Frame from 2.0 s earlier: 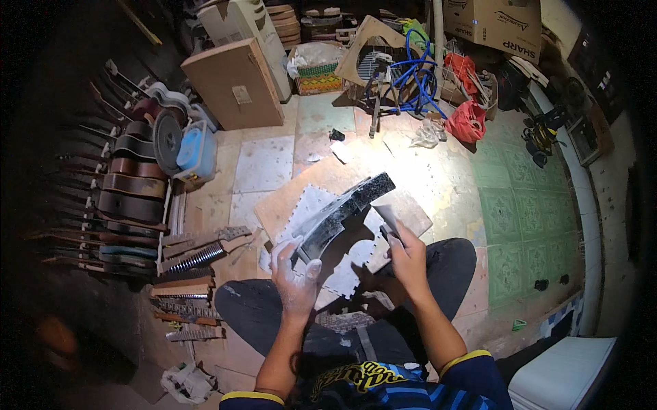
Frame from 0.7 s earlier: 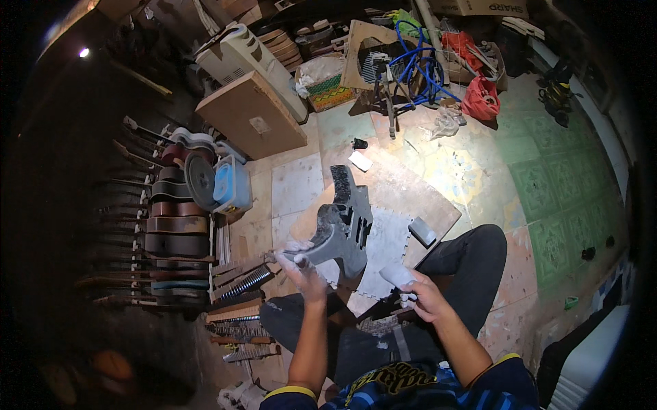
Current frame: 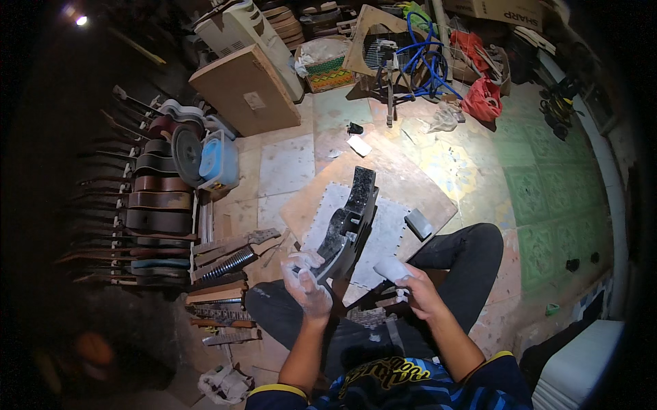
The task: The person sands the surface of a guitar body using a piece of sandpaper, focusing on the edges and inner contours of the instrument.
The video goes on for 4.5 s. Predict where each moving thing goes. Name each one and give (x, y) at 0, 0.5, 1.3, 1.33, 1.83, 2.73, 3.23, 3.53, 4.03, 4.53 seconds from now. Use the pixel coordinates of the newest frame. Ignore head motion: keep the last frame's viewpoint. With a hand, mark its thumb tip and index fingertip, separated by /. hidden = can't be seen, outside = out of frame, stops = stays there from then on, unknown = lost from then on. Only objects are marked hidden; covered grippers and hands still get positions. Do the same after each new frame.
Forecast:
black electric guitar body: (347, 228) (356, 228) (357, 241) (357, 240) (366, 242) (370, 247) (368, 244) (372, 243) (361, 242) (367, 242)
folded grey-white sandpaper: (391, 270) (387, 263) (349, 263) (351, 261) (357, 264) (352, 298) (353, 296) (354, 290) (388, 257) (365, 304)
left hand: (300, 272)/(306, 264) (310, 263)/(320, 260) (308, 294)/(317, 272) (309, 295)/(319, 272) (326, 302)/(336, 274) (323, 333)/(338, 299) (335, 314)/(351, 279) (325, 302)/(342, 268) (317, 296)/(334, 265) (338, 289)/(357, 276)
right hand: (397, 281)/(387, 265) (386, 278)/(381, 255) (368, 287)/(346, 264) (367, 291)/(343, 268) (375, 299)/(346, 276) (380, 310)/(344, 292) (379, 307)/(345, 288) (382, 298)/(348, 281) (394, 278)/(378, 251) (393, 319)/(350, 306)

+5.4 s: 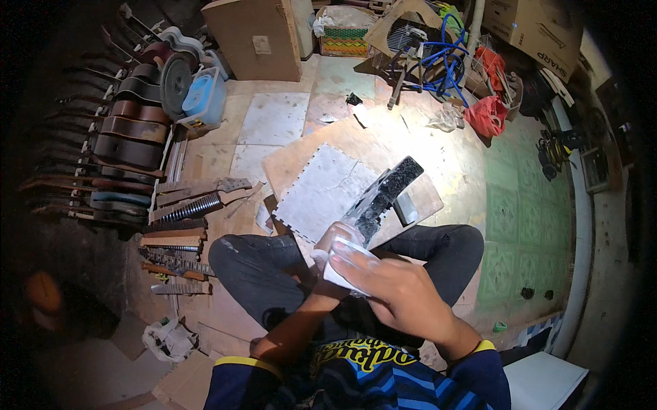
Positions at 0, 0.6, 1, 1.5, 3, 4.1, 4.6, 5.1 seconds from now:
black electric guitar body: (372, 211) (373, 210) (338, 233) (346, 229) (354, 226) (379, 216) (382, 215) (386, 223)
folded grey-white sandpaper: (347, 266) hidden hidden hidden (372, 250) (433, 266) (369, 235) (368, 254)
left hand: (327, 239)/(349, 245) (350, 240)/(365, 215) (387, 258)/(365, 223) (405, 246)/(368, 232) (391, 289)/(348, 247) (375, 297)/(325, 245) (373, 297)/(326, 241) (388, 314)/(348, 258)
right hand: (377, 301)/(341, 265) (393, 251)/(381, 225) (394, 240)/(391, 216) (399, 238)/(394, 216) (385, 271)/(369, 244) (496, 251)/(446, 262) (394, 261)/(363, 234) (394, 286)/(363, 264)

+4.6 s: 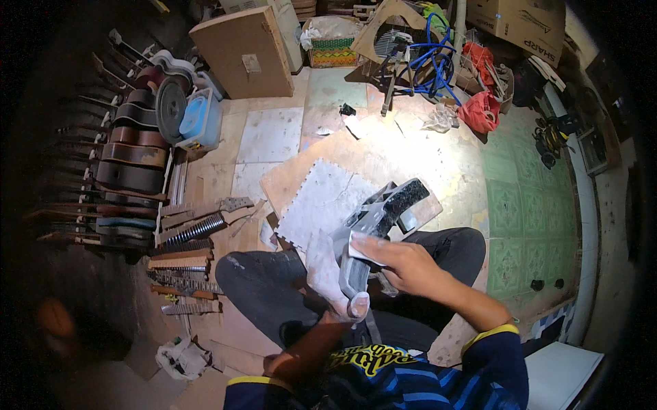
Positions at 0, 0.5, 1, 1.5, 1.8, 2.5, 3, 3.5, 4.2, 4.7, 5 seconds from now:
black electric guitar body: (372, 228) (377, 235) (378, 234) (381, 232) (376, 230) (367, 222) (362, 215) (370, 220) stops
folded grey-white sandpaper: (363, 247) (363, 266) (360, 273) (357, 276) (364, 254) (343, 281) (335, 266) (338, 276) (363, 274) (366, 286) (366, 280)
left hand: (369, 307)/(319, 257) (385, 323)/(342, 272) (384, 320)/(346, 267) (377, 328)/(346, 270) (356, 310)/(331, 250) (323, 268)/(322, 223) (310, 257)/(310, 210) (314, 269)/(312, 219) (325, 274)/(332, 254) (341, 277)/(347, 257) (337, 269)/(339, 252)
right hand: (391, 270)/(357, 246) (392, 295)/(358, 276) (387, 295)/(357, 273) (380, 299)/(356, 274) (373, 286)/(353, 261) (351, 293)/(338, 262) (355, 282)/(337, 245) (369, 290)/(337, 262) (384, 294)/(356, 274) (386, 307)/(350, 286) (383, 304)/(352, 275)

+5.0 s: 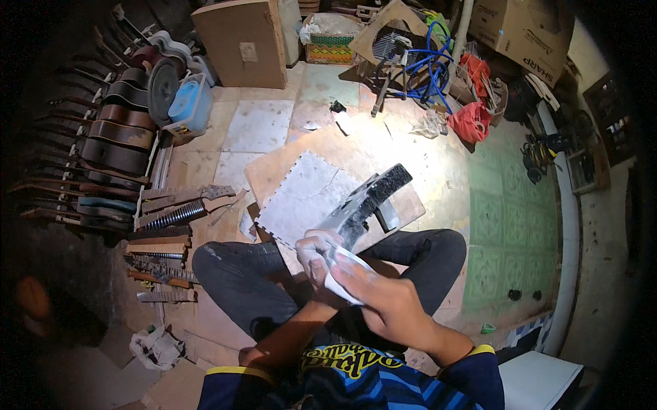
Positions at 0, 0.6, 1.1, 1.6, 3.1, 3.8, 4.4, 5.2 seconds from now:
black electric guitar body: (355, 214) (361, 214) (354, 225) (345, 225) (359, 213) (366, 218) (361, 218) (365, 227)
folded grey-white sandpaper: (347, 275) (329, 272) (346, 279) (357, 281) (337, 232) (336, 237) (339, 226) (316, 265)
left hand: (319, 261)/(321, 245) (319, 295)/(324, 262) (344, 308)/(332, 268) (364, 310)/(339, 269) (330, 261)/(315, 248) (305, 238)/(309, 242) (304, 229)/(308, 238) (278, 251)/(303, 210)
right hand: (364, 300)/(334, 268) (360, 286)/(331, 256) (371, 292)/(343, 267) (377, 290)/(352, 266) (355, 266)/(336, 231) (347, 262)/(336, 225) (346, 256)/(336, 219) (339, 291)/(323, 257)

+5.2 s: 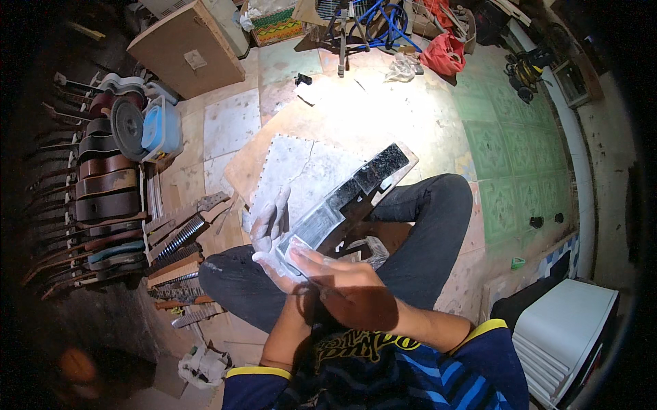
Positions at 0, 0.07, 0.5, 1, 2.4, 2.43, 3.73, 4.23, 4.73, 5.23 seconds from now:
black electric guitar body: (341, 203) (341, 203) (342, 204) (340, 203) (343, 199) (344, 200) (343, 202) (351, 199) (351, 195) (356, 195)
folded grey-white sandpaper: (301, 257) (319, 249) (301, 252) (298, 252) (332, 230) (329, 231) (309, 256) (338, 224) (337, 230) (341, 231)
left hand: (253, 257)/(272, 204) (252, 258)/(268, 203) (259, 257)/(257, 197) (262, 250)/(260, 192) (272, 250)/(257, 187) (274, 248)/(258, 186) (268, 242)/(256, 190) (283, 245)/(284, 226) (280, 228)/(282, 221) (293, 223)/(292, 218)
right hand: (335, 277)/(303, 248) (338, 272)/(308, 243) (334, 273)/(303, 242) (333, 276)/(303, 246) (345, 256)/(318, 230) (347, 251)/(321, 226) (338, 285)/(314, 251) (354, 253)/(332, 221) (352, 258)/(332, 217) (353, 260)/(337, 220)

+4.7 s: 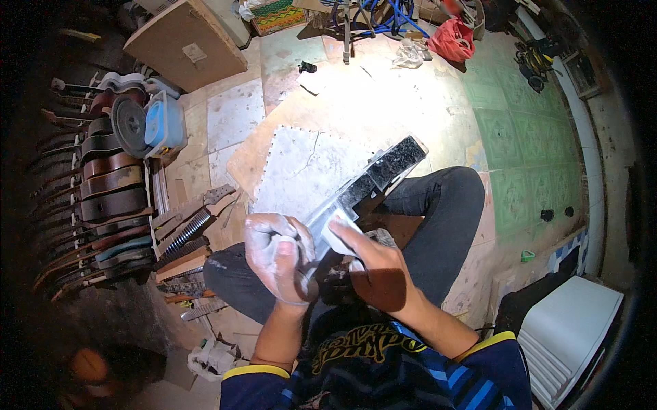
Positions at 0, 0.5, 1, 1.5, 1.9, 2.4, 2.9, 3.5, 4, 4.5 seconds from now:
folded grey-white sandpaper: (340, 231) (344, 232) (347, 235) (344, 236) (342, 229) (344, 232) (328, 246) (347, 248) stops
left hand: (274, 236)/(278, 226) (288, 231)/(289, 223) (284, 243)/(293, 234) (289, 239)/(299, 230) (293, 233)/(298, 226) (274, 220)/(289, 213) (262, 221)/(280, 216) (294, 225)/(294, 222) (269, 229)/(290, 213) (256, 230)/(286, 215)
right hand: (356, 259)/(333, 218) (357, 261)/(339, 220) (354, 269)/(343, 226) (345, 270)/(338, 227) (348, 259)/(339, 218) (350, 258)/(336, 213) (340, 272)/(327, 237) (359, 269)/(340, 237) (363, 273)/(336, 240) (366, 272)/(341, 240)

